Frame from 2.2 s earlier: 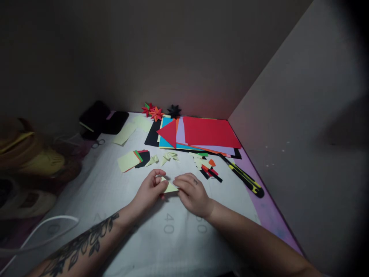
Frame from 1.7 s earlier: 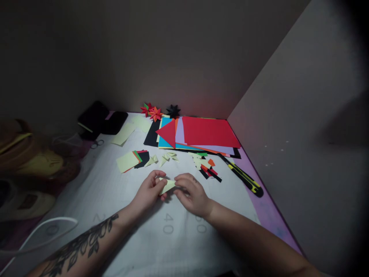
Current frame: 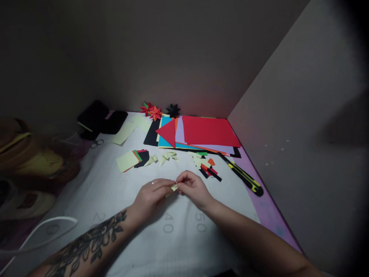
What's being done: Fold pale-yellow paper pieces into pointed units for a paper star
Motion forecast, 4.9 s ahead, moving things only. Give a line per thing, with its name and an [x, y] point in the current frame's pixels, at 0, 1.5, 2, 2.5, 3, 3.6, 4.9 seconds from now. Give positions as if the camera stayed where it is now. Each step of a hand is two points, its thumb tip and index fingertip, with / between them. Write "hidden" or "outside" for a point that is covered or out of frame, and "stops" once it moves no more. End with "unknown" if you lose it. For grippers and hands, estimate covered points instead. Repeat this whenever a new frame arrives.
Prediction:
folded pale-yellow paper piece: [174, 188] [167, 184] [165, 184] [164, 186] [164, 185] [169, 184] [168, 193]
left hand: [170, 193]/[178, 193] [170, 183]/[165, 178] [170, 183]/[166, 178] [172, 188]/[169, 182] [170, 185]/[166, 179] [157, 175]/[157, 167] [165, 190]/[172, 188]
right hand: [176, 184]/[179, 183] [175, 186]/[173, 187] [176, 187]/[175, 189] [176, 189]/[176, 193] [177, 188]/[177, 191] [179, 183]/[181, 187] [174, 192]/[176, 192]

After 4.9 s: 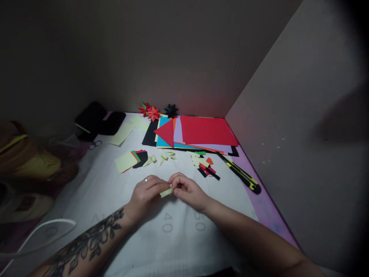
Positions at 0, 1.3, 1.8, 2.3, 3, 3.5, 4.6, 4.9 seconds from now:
folded pale-yellow paper piece: [167, 192] [165, 183] [164, 185] [167, 186] [165, 186] [165, 185] [169, 189] [168, 188]
left hand: [164, 190]/[171, 188] [172, 188]/[167, 192] [173, 190]/[169, 193] [170, 188]/[171, 189] [172, 189]/[171, 193] [169, 184]/[169, 186] [169, 189]/[171, 188] [168, 189]/[170, 188]

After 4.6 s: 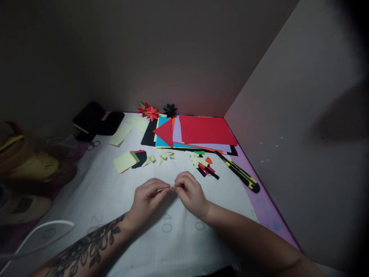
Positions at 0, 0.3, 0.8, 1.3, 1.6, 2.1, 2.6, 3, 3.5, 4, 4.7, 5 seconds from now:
left hand: [168, 189]/[170, 188] [167, 189]/[169, 188] [167, 189]/[170, 189] [164, 187]/[167, 187] [165, 188]/[168, 187] [164, 192]/[171, 189] [165, 195]/[174, 192] [166, 197]/[176, 193] [166, 197]/[176, 194] [169, 198]/[177, 195] [169, 201]/[181, 198] [168, 200]/[180, 198]
right hand: [176, 186]/[177, 190] [176, 186]/[176, 188] [174, 186]/[175, 189] [179, 180]/[178, 185] [176, 187]/[176, 185] [173, 187]/[175, 184] [175, 189]/[174, 183] [176, 190]/[175, 184] [176, 190]/[175, 184] [177, 190]/[175, 185] stops

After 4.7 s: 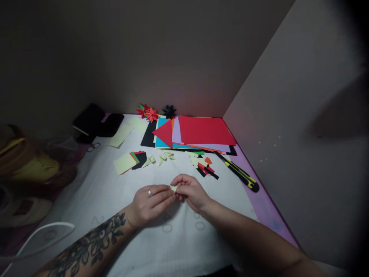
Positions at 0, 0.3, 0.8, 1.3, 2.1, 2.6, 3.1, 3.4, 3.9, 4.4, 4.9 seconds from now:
folded pale-yellow paper piece: [174, 188] [173, 189] [167, 187] [169, 185] [164, 185] [162, 182] [165, 184] [166, 190] [169, 190] [171, 183] [171, 182]
left hand: [169, 202]/[180, 198] [168, 201]/[180, 198] [165, 187]/[169, 187] [166, 185]/[166, 183] [171, 187]/[167, 179] [163, 179]/[155, 174] [163, 178]/[155, 171] [165, 183]/[161, 171] [166, 188]/[168, 187] [164, 191]/[169, 184] [167, 188]/[166, 190]
right hand: [177, 191]/[172, 185] [178, 188]/[172, 184] [175, 185]/[175, 185] [175, 184]/[175, 187] [173, 188]/[174, 191] [175, 184]/[176, 187] [174, 186]/[176, 191] [175, 189]/[176, 193] [175, 185]/[172, 184] [179, 184]/[174, 184] [175, 185]/[175, 186]

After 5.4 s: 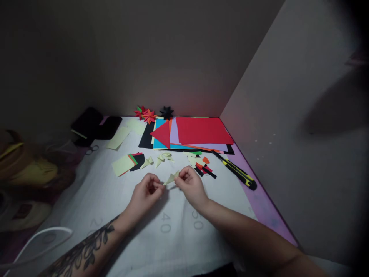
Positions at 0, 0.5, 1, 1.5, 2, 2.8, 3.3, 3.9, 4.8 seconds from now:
folded pale-yellow paper piece: [171, 179] [167, 190] [157, 176] [168, 184] [169, 187] [167, 180] [168, 186] [169, 191] [169, 192]
left hand: [164, 187]/[159, 184] [169, 191]/[167, 184] [157, 176]/[152, 170] [164, 182]/[165, 188] [166, 188]/[170, 188] [160, 183]/[161, 189] [163, 186]/[166, 188] [165, 188]/[169, 188] [166, 187]/[167, 190]
right hand: [175, 178]/[181, 178] [169, 186]/[175, 182] [171, 186]/[176, 182] [173, 187]/[165, 182] [172, 183]/[168, 183] [172, 178]/[172, 179] [170, 183]/[170, 182] [171, 186]/[171, 190] [170, 188]/[171, 191]

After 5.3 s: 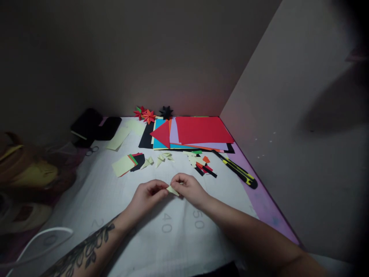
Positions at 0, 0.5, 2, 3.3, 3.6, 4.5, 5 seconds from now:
right hand: [170, 184]/[172, 187] [169, 189]/[170, 189] [175, 191]/[172, 194] [171, 189]/[169, 190] [172, 188]/[170, 192] [172, 187]/[172, 185] [173, 187]/[172, 191]

